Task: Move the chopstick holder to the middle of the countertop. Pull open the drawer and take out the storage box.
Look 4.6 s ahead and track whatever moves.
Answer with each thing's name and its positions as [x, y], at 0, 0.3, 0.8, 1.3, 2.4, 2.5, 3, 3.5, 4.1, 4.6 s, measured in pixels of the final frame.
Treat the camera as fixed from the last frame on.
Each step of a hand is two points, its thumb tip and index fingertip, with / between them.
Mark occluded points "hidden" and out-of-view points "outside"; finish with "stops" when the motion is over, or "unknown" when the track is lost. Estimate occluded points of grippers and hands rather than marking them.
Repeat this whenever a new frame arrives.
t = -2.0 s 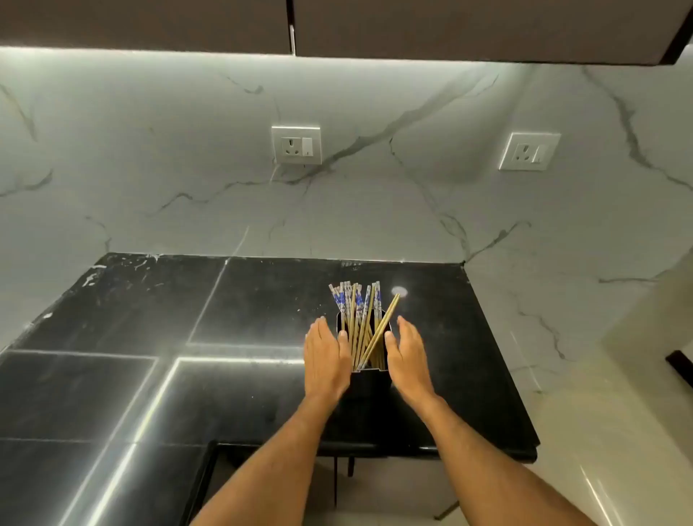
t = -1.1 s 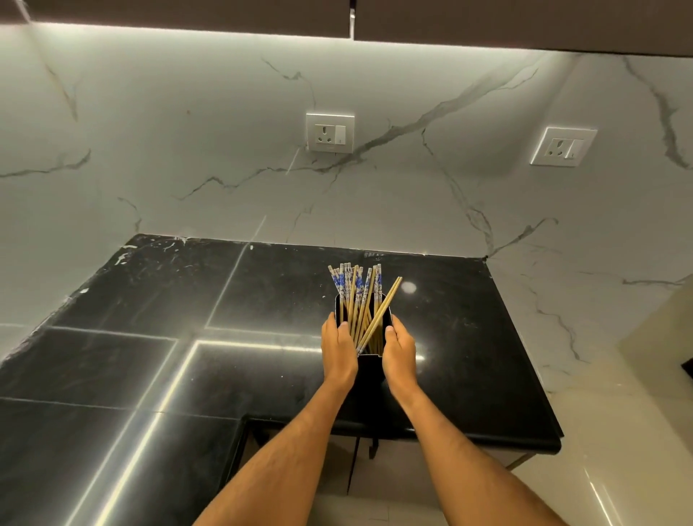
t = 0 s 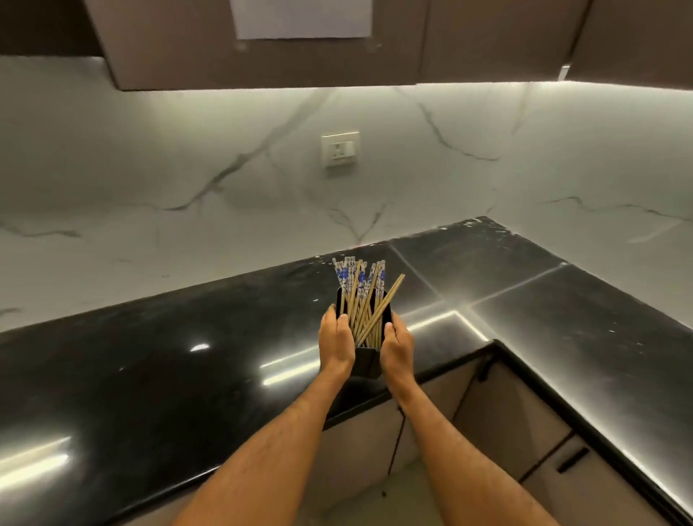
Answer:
black chopstick holder: [365, 344] [241, 369] [45, 430] [40, 427] [20, 439] stops
left hand: [343, 314]/[356, 310] [206, 342]/[222, 333] outside/[18, 395] outside/[14, 396] outside outside outside outside outside outside
right hand: [389, 324]/[374, 310] [261, 341]/[245, 331] [66, 399]/[44, 392] [58, 397]/[52, 383] outside/[24, 496] outside outside outside outside outside

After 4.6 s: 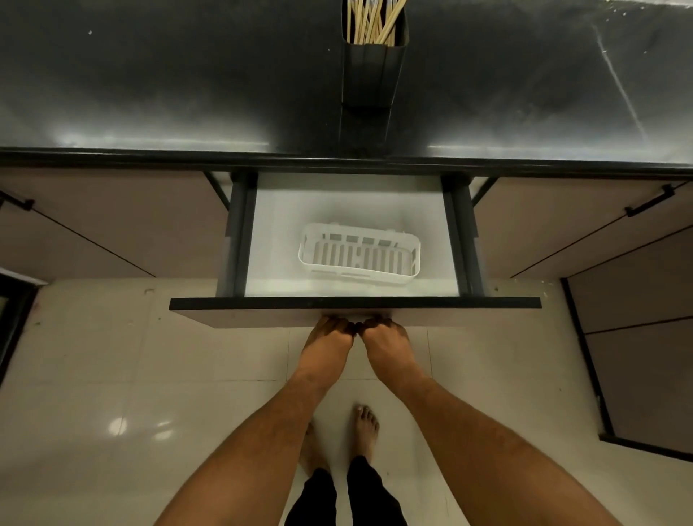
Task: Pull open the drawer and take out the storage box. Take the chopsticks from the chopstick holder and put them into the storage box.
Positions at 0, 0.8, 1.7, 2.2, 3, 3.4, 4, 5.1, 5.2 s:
bunch of wooden chopsticks with blue-patterned tops: hidden hidden hidden hidden hidden hidden [359, 1] outside outside
left hand: [348, 343]/[357, 319] [358, 323]/[353, 320] [360, 56]/[341, 16] outside outside outside outside outside outside
right hand: [369, 339]/[360, 328] [386, 325]/[385, 315] [386, 84]/[412, 37] outside outside outside outside outside outside

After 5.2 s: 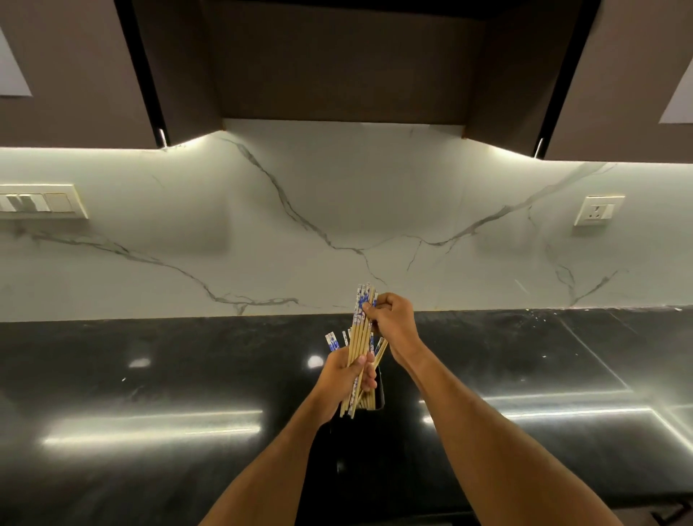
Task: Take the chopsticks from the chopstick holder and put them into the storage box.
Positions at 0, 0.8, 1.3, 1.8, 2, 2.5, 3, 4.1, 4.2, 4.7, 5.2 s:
bunch of wooden chopsticks with blue-patterned tops: [358, 348] [330, 353] [333, 328] [342, 336] [359, 348] [372, 359] [377, 364] [385, 371] [386, 375] [380, 400] [364, 505]
left hand: [361, 357]/[372, 363] [338, 356]/[349, 354] [339, 322]/[349, 318] [348, 342]/[356, 340] [364, 356]/[374, 354] [377, 370]/[388, 370] [382, 375]/[393, 375] [385, 374]/[391, 376] [387, 382]/[392, 385] [381, 411]/[384, 409] [350, 507]/[352, 491]
right hand: [365, 306]/[367, 308] [394, 271]/[396, 271] [352, 354]/[349, 347] [369, 314]/[386, 284] [368, 307]/[382, 265] [382, 318]/[383, 282] [381, 320]/[387, 288] [397, 327]/[408, 312] [398, 334]/[410, 318] [404, 358]/[414, 342] [385, 501]/[369, 469]

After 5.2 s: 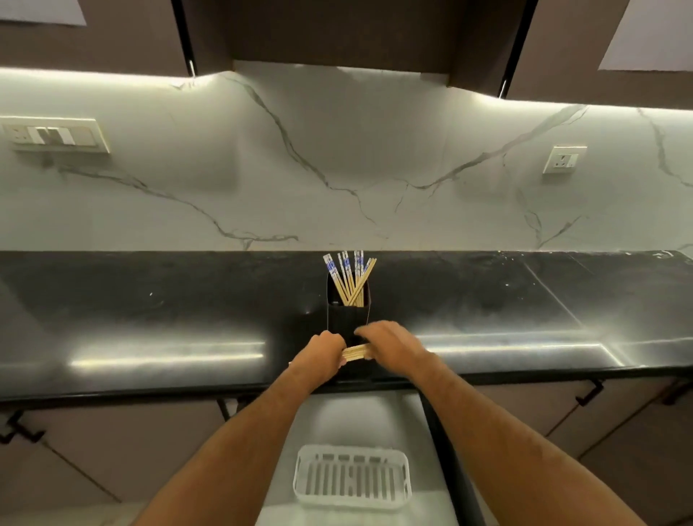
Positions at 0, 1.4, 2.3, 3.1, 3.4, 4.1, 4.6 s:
bunch of wooden chopsticks with blue-patterned tops: [353, 354] [347, 482] [351, 492] stops
left hand: [343, 359]/[344, 353] [329, 486]/[328, 488] [323, 476]/[329, 477] [300, 459]/[299, 465] [297, 465]/[295, 475] [297, 464]/[296, 472] [316, 406]/[305, 390]
right hand: [368, 351]/[357, 333] [374, 479]/[364, 485] [380, 484]/[373, 485] [400, 466]/[403, 474] [402, 475]/[404, 476] [397, 467]/[400, 468] [386, 408]/[393, 394]

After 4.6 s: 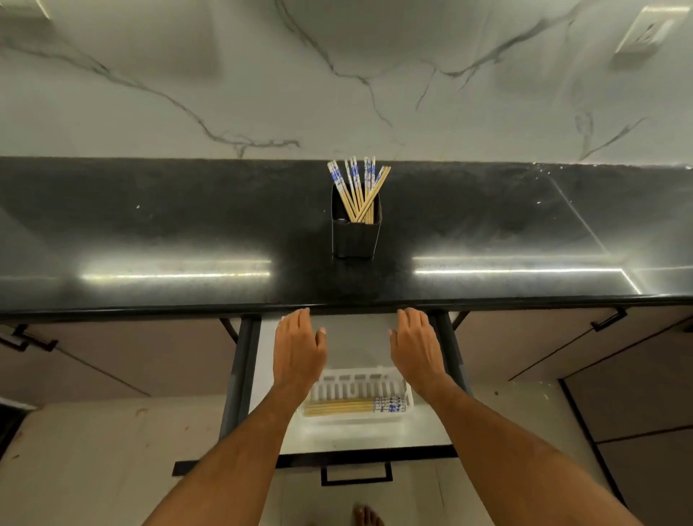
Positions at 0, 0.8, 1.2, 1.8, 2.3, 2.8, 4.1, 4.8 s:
bunch of wooden chopsticks with blue-patterned tops: hidden [349, 196] [349, 196] [347, 196] [347, 196] [349, 192] [346, 188] [355, 153]
left hand: [320, 330]/[308, 313] [342, 189]/[340, 183] [333, 178]/[336, 180] [332, 177]/[336, 182] [336, 174]/[339, 176] [339, 167]/[340, 169] [337, 152]/[338, 160] [355, 148]/[364, 146]
right hand: [393, 333]/[402, 319] [368, 191]/[368, 181] [352, 172]/[358, 164] [347, 171]/[352, 160] [344, 174]/[344, 166] [345, 168]/[346, 159] [338, 159]/[341, 152] [359, 107]/[367, 90]

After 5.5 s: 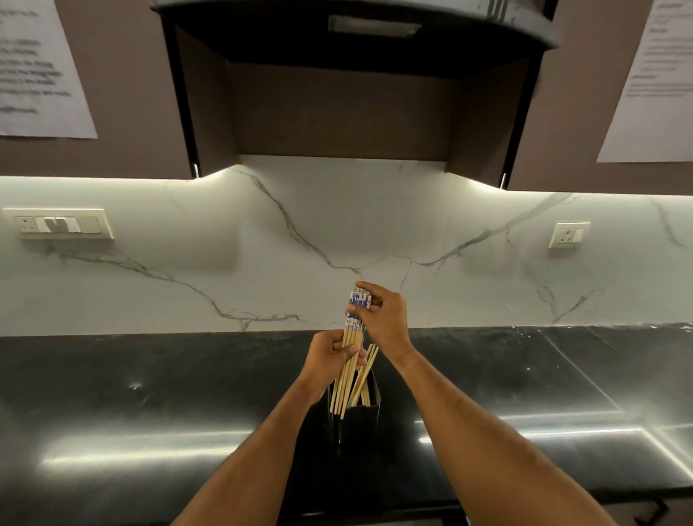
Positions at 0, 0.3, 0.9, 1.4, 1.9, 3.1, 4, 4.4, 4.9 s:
bunch of wooden chopsticks with blue-patterned tops: [350, 351] [348, 370] [355, 398] [367, 408] [365, 447] outside outside stops
left hand: [353, 346]/[361, 344] [354, 362]/[361, 359] [364, 385]/[370, 378] [380, 411]/[386, 409] [361, 465]/[361, 457] outside outside outside outside
right hand: [353, 310]/[359, 286] [349, 323]/[357, 291] [356, 337]/[373, 304] [381, 347]/[394, 328] [388, 414]/[407, 372] outside outside outside outside

